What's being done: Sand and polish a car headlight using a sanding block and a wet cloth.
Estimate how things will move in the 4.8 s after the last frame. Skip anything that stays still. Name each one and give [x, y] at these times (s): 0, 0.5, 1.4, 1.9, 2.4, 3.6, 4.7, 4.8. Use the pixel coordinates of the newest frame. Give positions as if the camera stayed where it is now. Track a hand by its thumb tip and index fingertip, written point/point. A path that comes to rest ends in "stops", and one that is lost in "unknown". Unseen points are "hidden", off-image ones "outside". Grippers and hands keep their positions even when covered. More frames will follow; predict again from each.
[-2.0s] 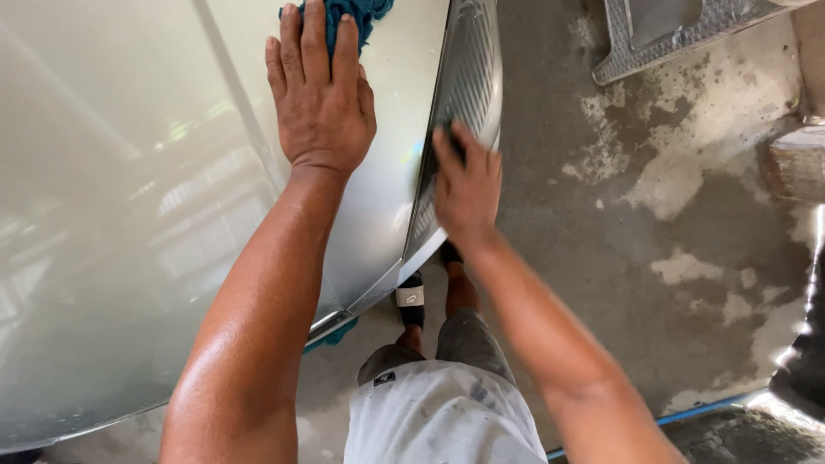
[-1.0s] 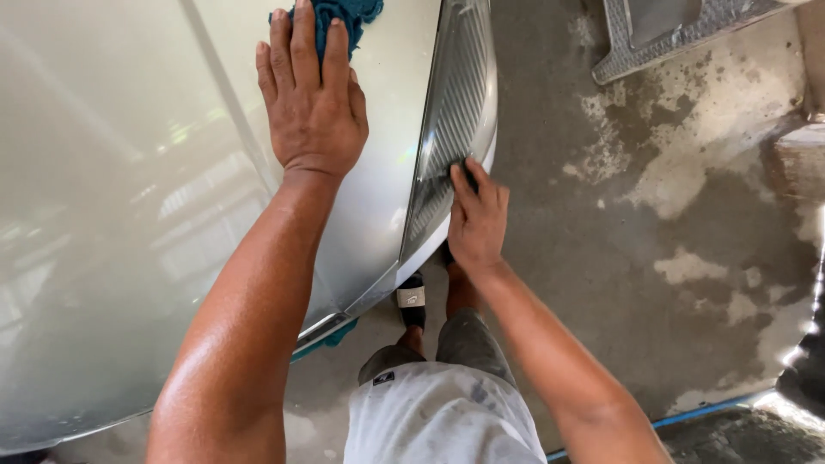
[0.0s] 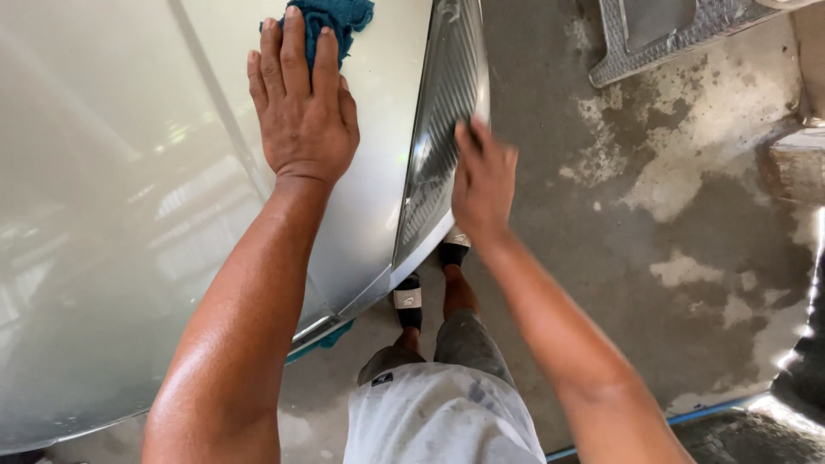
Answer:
black sandpaper-wrapped sanding block: [469, 137] [462, 118] hidden hidden hidden [465, 120] [436, 168] [434, 189]
right hand: [468, 159]/[460, 125] [463, 148]/[452, 113] [471, 40]/outside [466, 43]/outside [475, 54]/[471, 14] [460, 144]/[451, 107] [437, 193]/[420, 160] [440, 207]/[418, 176]

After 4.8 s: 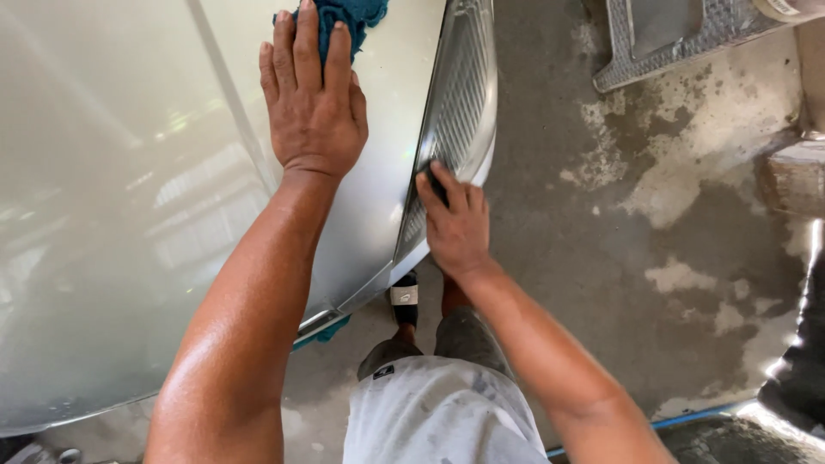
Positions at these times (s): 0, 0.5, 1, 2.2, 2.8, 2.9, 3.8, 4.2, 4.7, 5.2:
black sandpaper-wrapped sanding block: [434, 183] [437, 183] [431, 176] [465, 121] [489, 48] [479, 10] [487, 74] [491, 92] [481, 80] [482, 43]
right hand: [439, 202]/[418, 169] [438, 203]/[417, 171] [434, 204]/[413, 171] [464, 144]/[453, 110] [478, 67]/[475, 28] [478, 42]/outside [482, 96]/[478, 58] [481, 108]/[478, 65] [472, 110]/[463, 64] [475, 71]/[471, 27]

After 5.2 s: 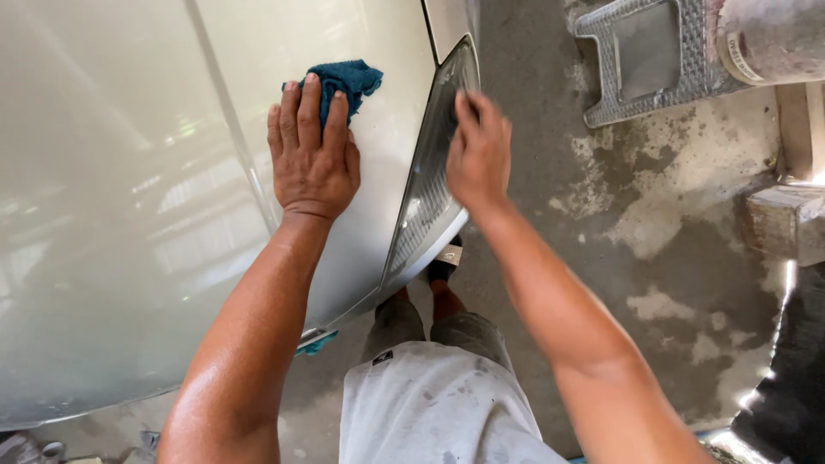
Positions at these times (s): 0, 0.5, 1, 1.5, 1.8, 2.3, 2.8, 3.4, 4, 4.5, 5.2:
dark blue cloth: [339, 88] [340, 89] [344, 89] [342, 87] [343, 91] [341, 90] [342, 85] [373, 115] [462, 31] [492, 157] [427, 238]
black sandpaper-wrapped sanding block: [469, 110] [472, 70] [469, 76] [458, 95] [422, 233] [432, 235] [443, 224] [477, 247] [541, 229] [557, 217] [531, 249]
left hand: [345, 134]/[339, 93] [345, 134]/[341, 93] [346, 133]/[341, 92] [345, 134]/[341, 94] [344, 132]/[342, 92] [341, 131]/[339, 90] [340, 131]/[339, 91] [377, 167]/[375, 125] [481, 73]/[475, 22] [466, 173]/[472, 140] [410, 267]/[432, 243]
right hand: [462, 131]/[460, 96] [464, 96]/[463, 55] [462, 116]/[452, 71] [453, 121]/[443, 82] [422, 255]/[410, 225] [426, 239]/[423, 214] [434, 239]/[434, 212] [480, 255]/[481, 229] [544, 237]/[536, 213] [558, 226]/[550, 200] [531, 258]/[524, 233]

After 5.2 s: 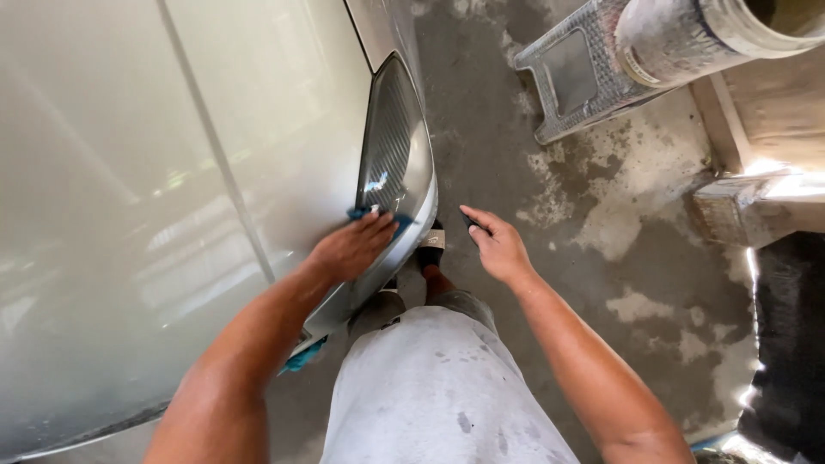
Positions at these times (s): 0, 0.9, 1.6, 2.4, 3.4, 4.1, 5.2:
dark blue cloth: [382, 222] [441, 327] [628, 252] outside hidden outside outside
black sandpaper-wrapped sanding block: [470, 222] [501, 324] [735, 281] outside outside hidden outside
left hand: [372, 254]/[390, 232] [447, 343]/[448, 303] [630, 236]/[624, 226] outside/[810, 69] outside outside outside
right hand: [471, 229]/[464, 209] [507, 316]/[496, 306] [745, 272]/[734, 262] outside [705, 28]/[699, 6] outside outside

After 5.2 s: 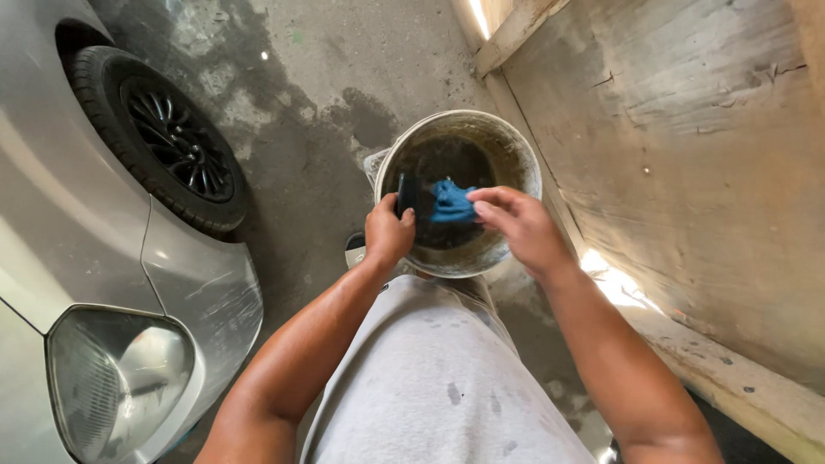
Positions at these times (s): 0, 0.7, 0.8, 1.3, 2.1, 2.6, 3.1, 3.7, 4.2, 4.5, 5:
dark blue cloth: [452, 202] [486, 213] [490, 212] [397, 249] [59, 391] [8, 421] outside outside outside stops
black sandpaper-wrapped sanding block: [406, 196] [473, 190] [465, 187] [393, 220] [162, 412] [151, 427] [202, 425] [177, 445] [95, 449] [65, 409] [92, 412]
left hand: [410, 208]/[403, 196] [479, 210]/[484, 195] [472, 205]/[473, 191] [401, 232]/[397, 216] [164, 411]/[163, 406] [148, 428]/[152, 424] [197, 424]/[198, 428] [181, 444]/[180, 457] [108, 433]/[97, 455] [69, 382]/[56, 414] [109, 391]/[95, 424]
right hand: [479, 207]/[468, 198] [487, 157]/[468, 177] [491, 150]/[472, 164] [399, 202]/[391, 206] [88, 353]/[62, 329] [107, 375]/[75, 391] [136, 429]/[138, 435] [122, 448]/[119, 460] [14, 445]/[32, 459] [9, 456]/outside [7, 456]/outside

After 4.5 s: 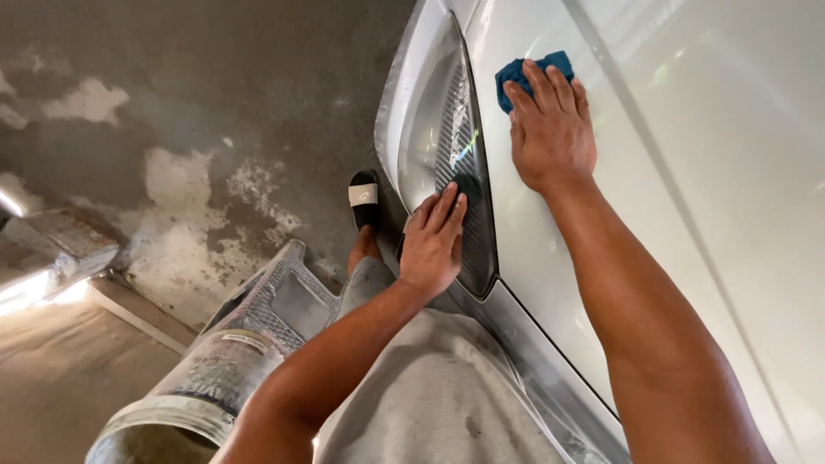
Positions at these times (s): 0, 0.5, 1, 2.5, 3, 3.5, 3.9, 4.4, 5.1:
dark blue cloth: [532, 79] [533, 77] [533, 87] [434, 278] [435, 292] [444, 322] [433, 331] [443, 326] [452, 326]
black sandpaper-wrapped sanding block: [458, 196] [448, 161] [453, 185] [395, 253] [391, 276] [400, 303] [393, 297] [418, 302] [419, 300]
left hand: [457, 231]/[462, 196] [436, 188]/[439, 149] [445, 196]/[442, 169] [367, 254]/[367, 227] [368, 294]/[354, 264] [382, 315]/[375, 285] [384, 292]/[387, 251] [388, 310]/[373, 292] [402, 307]/[413, 288]
right hand: [514, 114]/[510, 83] [516, 113]/[511, 82] [505, 118]/[512, 93] [418, 264]/[416, 245] [424, 276]/[421, 262] [432, 303]/[428, 280] [423, 314]/[420, 292] [446, 299]/[438, 285] [441, 309]/[450, 280]

